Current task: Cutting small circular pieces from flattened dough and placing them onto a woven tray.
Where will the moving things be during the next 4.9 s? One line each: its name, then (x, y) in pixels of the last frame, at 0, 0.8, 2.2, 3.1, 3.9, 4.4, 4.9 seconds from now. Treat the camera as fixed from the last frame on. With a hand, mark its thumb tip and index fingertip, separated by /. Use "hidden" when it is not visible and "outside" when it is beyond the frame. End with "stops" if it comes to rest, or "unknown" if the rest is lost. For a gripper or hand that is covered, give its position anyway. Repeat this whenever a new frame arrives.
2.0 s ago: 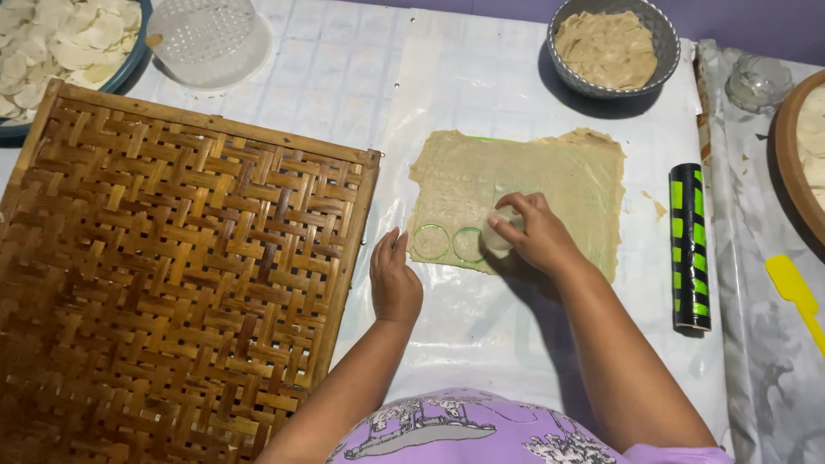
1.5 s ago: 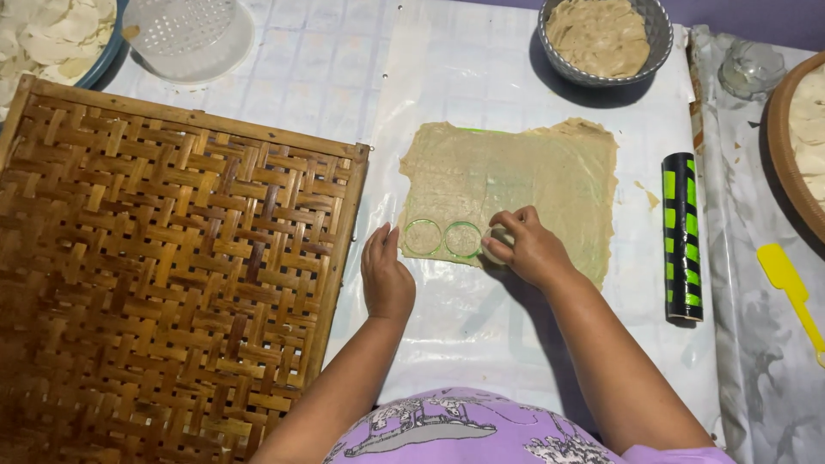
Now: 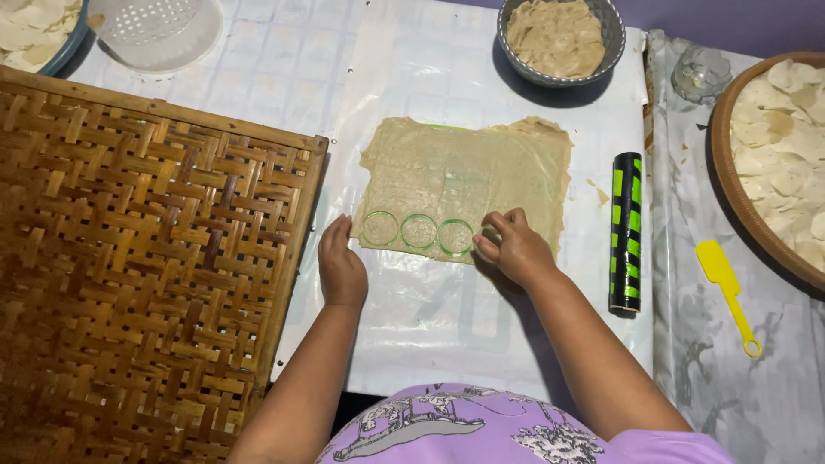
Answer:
small translucent round cutter: (489, 242) (543, 239) (415, 204) (380, 197) (419, 206) (417, 204) (452, 199)
left hand: (344, 248)/(351, 219) (353, 247)/(357, 253) stops
right hand: (476, 241)/(486, 229) (537, 229)/(543, 216) (405, 199)/(411, 183) (368, 198)/(376, 188) (411, 201)/(417, 189) (406, 202)/(416, 192) (444, 192)/(451, 179)

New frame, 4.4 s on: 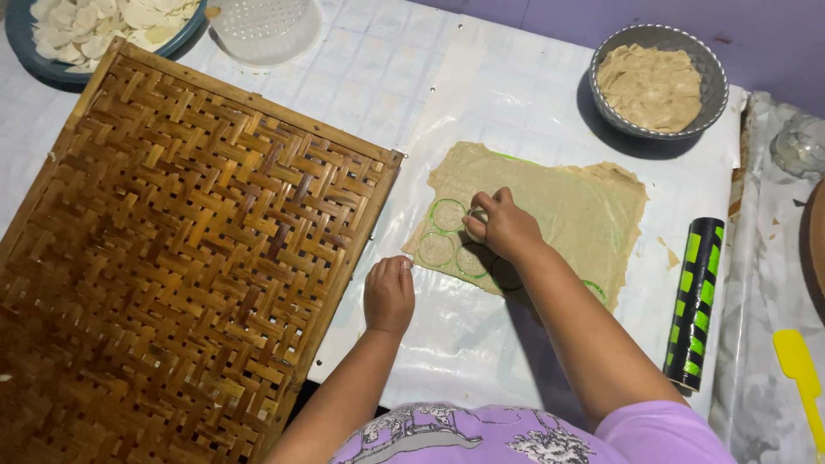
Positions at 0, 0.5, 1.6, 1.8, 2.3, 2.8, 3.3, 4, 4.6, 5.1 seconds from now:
small translucent round cutter: (477, 224) (515, 226) (526, 233) (559, 243) (552, 246) (574, 244) (593, 262) (594, 262) (455, 183) (448, 183)
right hand: (466, 220)/(477, 211) (508, 217)/(517, 204) (525, 218)/(534, 209) (553, 233)/(562, 223) (541, 236)/(553, 229) (574, 225)/(581, 219) (587, 250)/(597, 244) (591, 245)/(600, 245) (448, 178)/(454, 166) (436, 181)/(446, 173)

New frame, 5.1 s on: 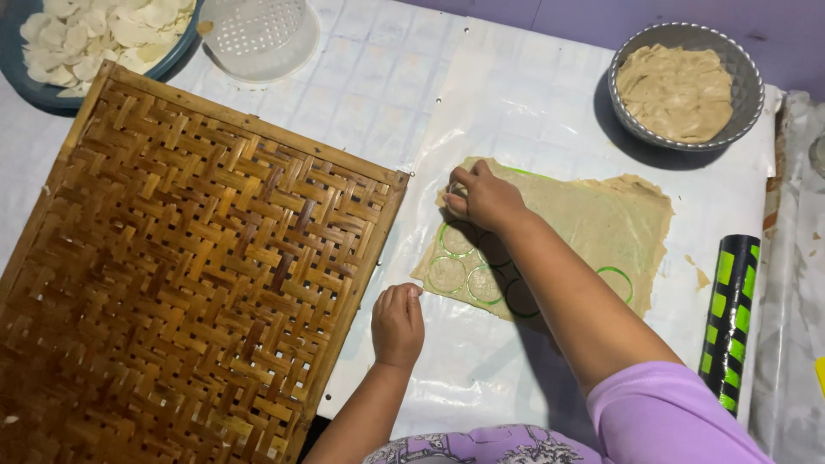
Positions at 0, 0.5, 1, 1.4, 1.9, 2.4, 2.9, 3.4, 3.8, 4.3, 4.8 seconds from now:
small translucent round cutter: (458, 198) (469, 195) (502, 212) (499, 210) (538, 212) (539, 225) (537, 222) (584, 238) (577, 238) (586, 236) (623, 251)
right hand: (446, 197)/(456, 188) (463, 185)/(469, 172) (491, 207)/(498, 196) (487, 207)/(498, 198) (530, 203)/(538, 192) (526, 219)/(537, 210) (525, 212)/(538, 206) (576, 228)/(585, 218) (566, 230)/(576, 223) (584, 218)/(591, 210) (617, 242)/(625, 233)

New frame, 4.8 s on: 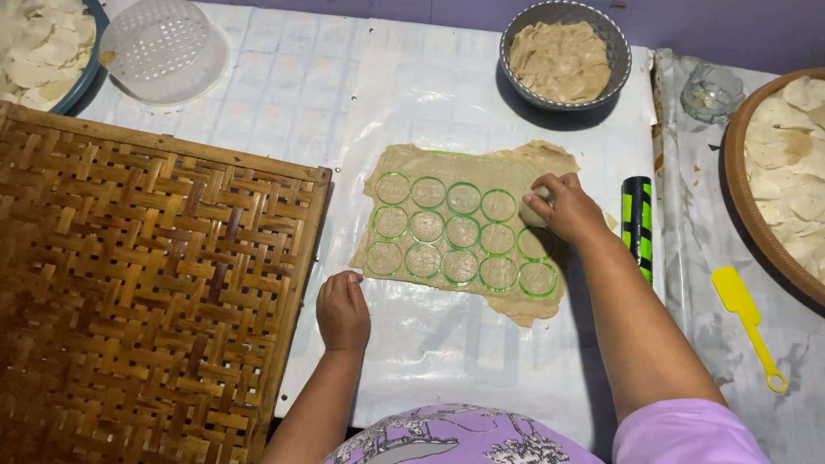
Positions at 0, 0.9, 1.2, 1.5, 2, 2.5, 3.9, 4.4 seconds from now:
small translucent round cutter: (536, 208) (529, 204) (439, 163) (410, 161) (407, 162) (414, 156) (455, 158) (483, 174)
right hand: (529, 199)/(536, 192) (519, 184)/(531, 183) (430, 155)/(435, 144) (401, 153)/(407, 146) (398, 159)/(404, 154) (404, 138)/(411, 132) (446, 142)/(453, 136) (474, 162)/(480, 155)

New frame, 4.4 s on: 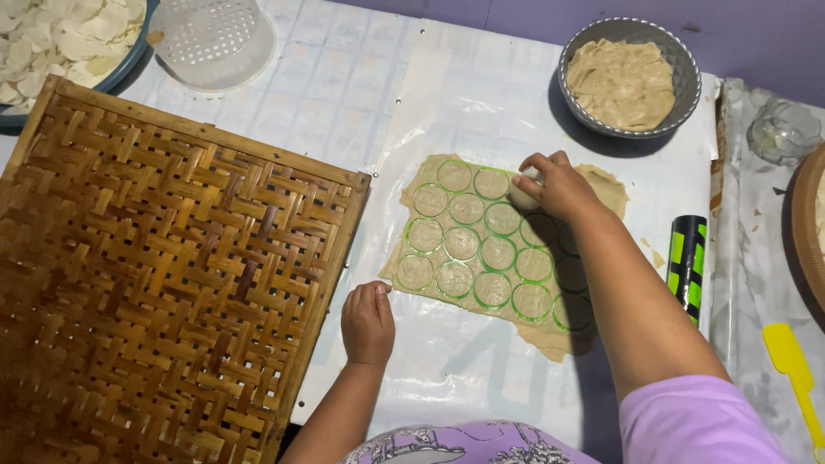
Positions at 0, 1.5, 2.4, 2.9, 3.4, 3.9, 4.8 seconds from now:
small translucent round cutter: (526, 191) (561, 200) (615, 185) (607, 203) (601, 202) (670, 163) (675, 173)
right hand: (518, 178)/(524, 170) (553, 190)/(560, 183) (612, 171)/(616, 161) (599, 193)/(605, 189) (594, 191)/(601, 189) (659, 157)/(675, 142) (593, 180)/(599, 169)

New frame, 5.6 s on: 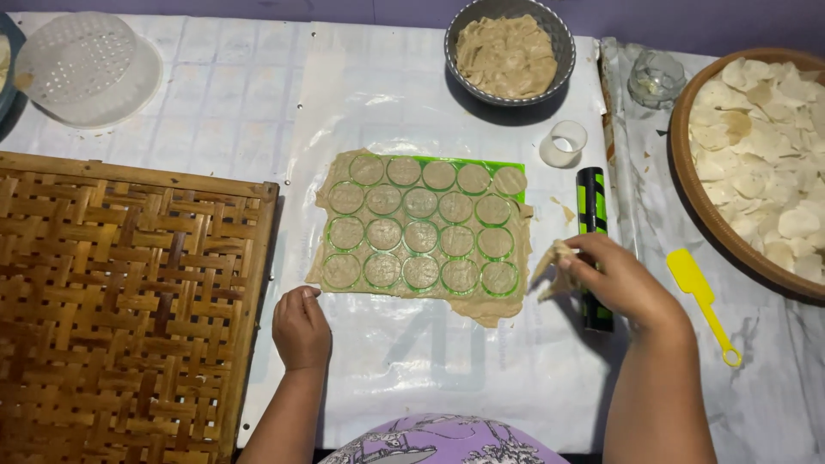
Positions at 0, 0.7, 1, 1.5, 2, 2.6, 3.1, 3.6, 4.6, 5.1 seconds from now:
beige dough trimmings: (557, 266) (528, 256) (535, 276) (527, 296) (545, 306) (520, 314) (504, 319) (476, 325) (427, 332) (412, 343)
right hand: (567, 264)/(564, 249) (533, 236)/(537, 235) (550, 285)/(555, 289) (527, 303)/(521, 274) (480, 322)/(490, 307) (526, 335)/(540, 298) (507, 337)/(515, 317) (483, 321)/(494, 306) (429, 337)/(470, 308) (420, 363)/(410, 329)

